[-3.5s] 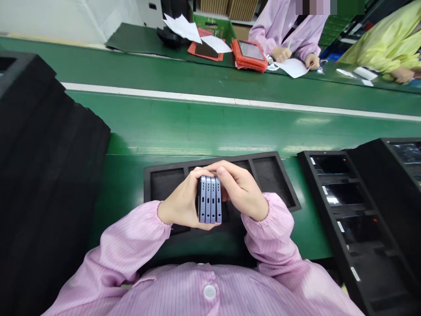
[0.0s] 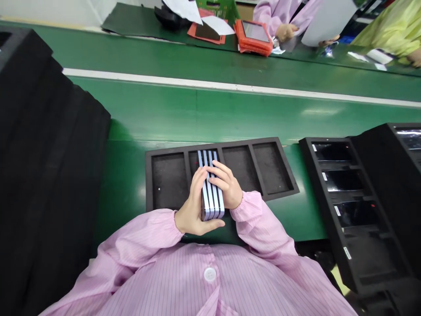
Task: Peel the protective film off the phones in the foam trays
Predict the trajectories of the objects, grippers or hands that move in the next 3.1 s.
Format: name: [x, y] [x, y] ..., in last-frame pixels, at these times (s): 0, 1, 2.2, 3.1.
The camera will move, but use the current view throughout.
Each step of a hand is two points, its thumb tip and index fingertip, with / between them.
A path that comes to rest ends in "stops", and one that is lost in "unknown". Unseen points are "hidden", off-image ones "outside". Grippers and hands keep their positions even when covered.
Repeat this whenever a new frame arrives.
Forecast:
stack of four light blue phones: [211, 185] [221, 185] [208, 189] [211, 190]
left hand: [225, 229]/[206, 175] [234, 234]/[222, 172] [204, 197]/[199, 174] [206, 156]/[210, 151]
right hand: [205, 194]/[206, 184] [217, 191]/[216, 179] [206, 194]/[202, 188] [217, 163]/[217, 155]

